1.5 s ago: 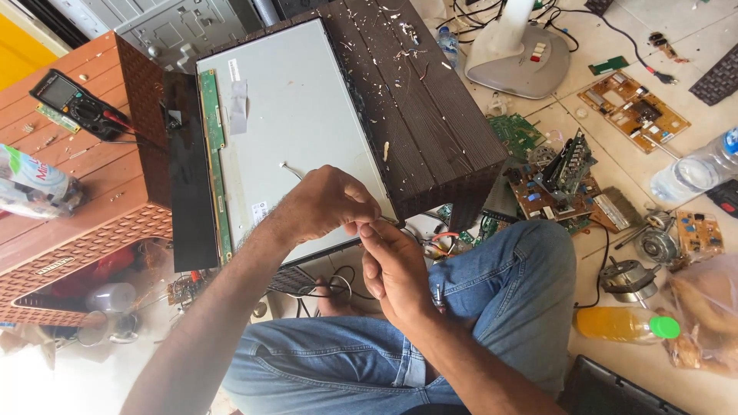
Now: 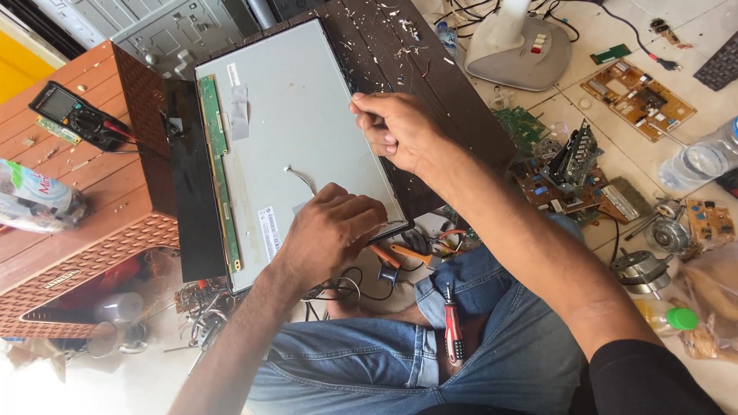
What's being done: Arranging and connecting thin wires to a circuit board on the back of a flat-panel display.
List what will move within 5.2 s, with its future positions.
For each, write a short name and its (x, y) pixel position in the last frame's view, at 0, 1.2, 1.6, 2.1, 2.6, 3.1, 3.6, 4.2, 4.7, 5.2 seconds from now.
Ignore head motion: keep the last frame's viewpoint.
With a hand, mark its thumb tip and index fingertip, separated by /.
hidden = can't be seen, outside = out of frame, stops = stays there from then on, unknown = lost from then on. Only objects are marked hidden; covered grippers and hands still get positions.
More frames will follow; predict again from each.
thin pale wire: (374, 171) (403, 237) (382, 226) (406, 188) (359, 193) (382, 243) (387, 245) (393, 203) (366, 187) (370, 181)
right hand: (359, 96)/(353, 111) (429, 257)/(419, 265) (390, 229)/(384, 248) (431, 144)/(425, 157) (340, 154)/(354, 165) (385, 255)/(378, 253) (406, 257)/(394, 263) (403, 166)/(397, 187) (343, 132)/(355, 145) (344, 125)/(349, 129)

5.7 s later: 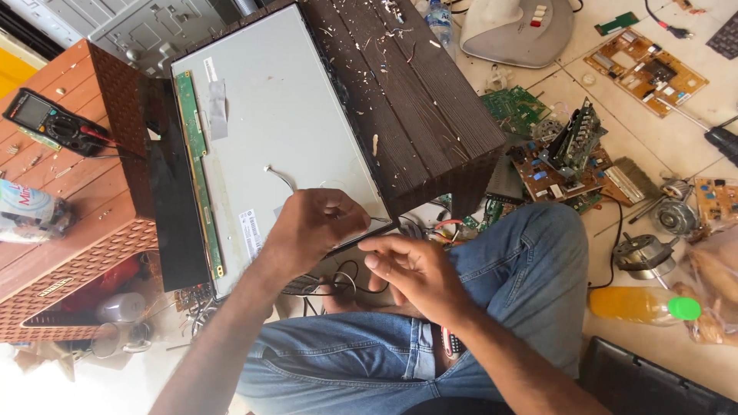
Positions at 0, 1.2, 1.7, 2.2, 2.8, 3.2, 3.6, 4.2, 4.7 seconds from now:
thin pale wire: (369, 228) (356, 238) (365, 240) (370, 253) (370, 242) (373, 213) (339, 219) (326, 225) (349, 209)
left hand: (367, 219)/(359, 221) (365, 215)/(358, 213) (359, 227)/(362, 217) (355, 231)/(358, 225) (359, 234)/(356, 227) (360, 235)/(357, 230) (360, 232)/(354, 232) (354, 232)/(346, 234) (356, 227)/(354, 228)
right hand: (370, 262)/(360, 251) (354, 250)/(354, 249) (384, 271)/(375, 268) (386, 283)/(381, 282) (385, 248)/(375, 250) (386, 188)/(382, 194) (334, 191)/(327, 201) (322, 209)/(321, 217) (339, 178)/(341, 183)

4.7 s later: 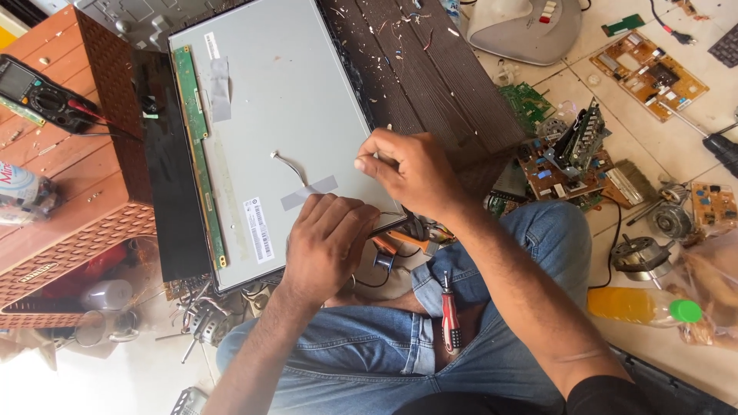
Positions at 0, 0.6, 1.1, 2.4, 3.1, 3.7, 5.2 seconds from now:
thin pale wire: (371, 194) (373, 192) (386, 212) (400, 237) (407, 229) (409, 220) (408, 223)
left hand: (378, 212)/(376, 214) (379, 207)/(376, 211) (375, 223)/(379, 218) (380, 226)/(394, 210) (387, 230)/(388, 225) (391, 224)/(384, 215) (378, 224)/(377, 221)
right hand: (362, 161)/(363, 167) (359, 154)/(365, 160) (389, 187)/(401, 184) (422, 249)/(416, 255) (426, 235)/(421, 239) (434, 228)/(428, 234) (432, 233)/(427, 236)

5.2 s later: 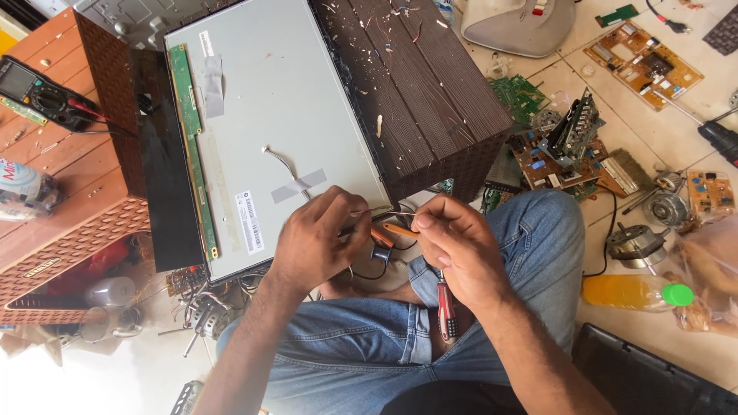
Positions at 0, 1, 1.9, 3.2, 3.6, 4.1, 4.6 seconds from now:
thin pale wire: (394, 213) (358, 194) (383, 214) (362, 199) (360, 199) (375, 208) (367, 223)
left hand: (366, 216)/(364, 212) (368, 211)/(367, 212) (383, 210)/(374, 205) (371, 217)/(369, 216) (370, 214)/(369, 215) (377, 202)/(372, 190) (366, 207)/(375, 182)
right hand: (418, 223)/(413, 226) (347, 168)/(346, 167) (372, 224)/(379, 223) (355, 169)/(350, 174) (352, 170)/(348, 167) (371, 236)/(369, 219) (371, 231)/(360, 235)

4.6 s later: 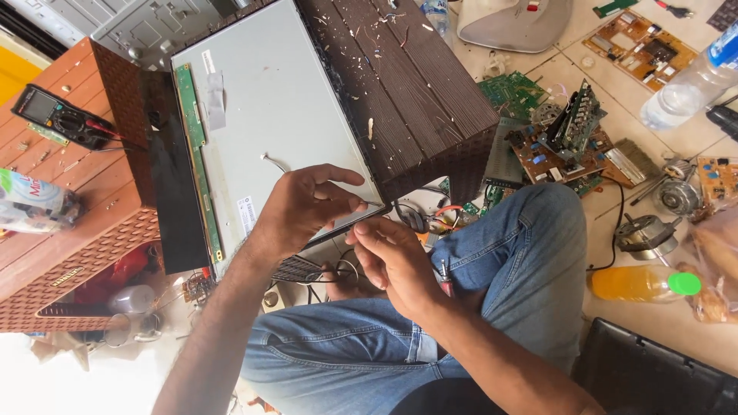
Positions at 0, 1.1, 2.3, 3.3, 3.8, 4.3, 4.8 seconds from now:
thin pale wire: (355, 224) (333, 196) (363, 215) (357, 225) (378, 227) (361, 235) (349, 237)
left hand: (352, 208)/(362, 183) (358, 217)/(358, 213) (356, 208)/(358, 208) (360, 207)/(362, 208) (358, 216)/(361, 210) stops
right hand: (359, 231)/(349, 236) (310, 158)/(320, 180) (370, 244)/(360, 214) (360, 227)/(355, 230) (405, 238)/(393, 238) (378, 255)/(367, 253) (361, 262)/(345, 263)

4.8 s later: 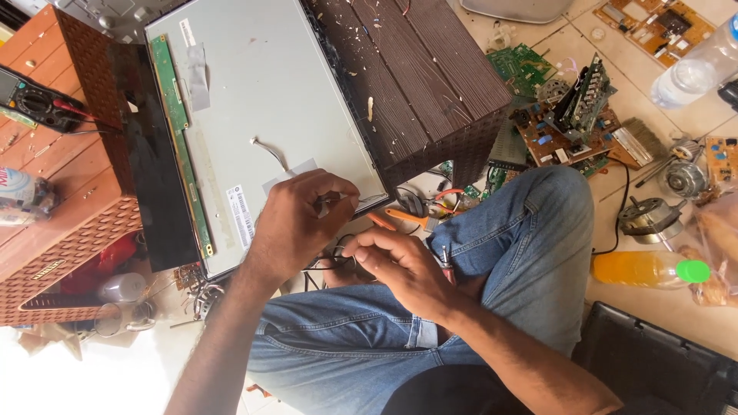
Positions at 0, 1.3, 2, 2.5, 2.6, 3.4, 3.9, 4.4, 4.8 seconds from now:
thin pale wire: (349, 225) (360, 226) (355, 203) (355, 234) (357, 235) (356, 204) (358, 205) (342, 205) (359, 215)
left hand: (351, 202)/(355, 199) (344, 216)/(345, 209) (344, 223)/(345, 217) stops
right hand: (362, 252)/(346, 252) (386, 250)/(372, 250) (369, 178)/(360, 182) (376, 250)/(355, 246) (379, 249)/(358, 244) (368, 179)/(361, 185) (370, 177)/(361, 184) (335, 174)/(326, 180) (363, 195)/(357, 182)

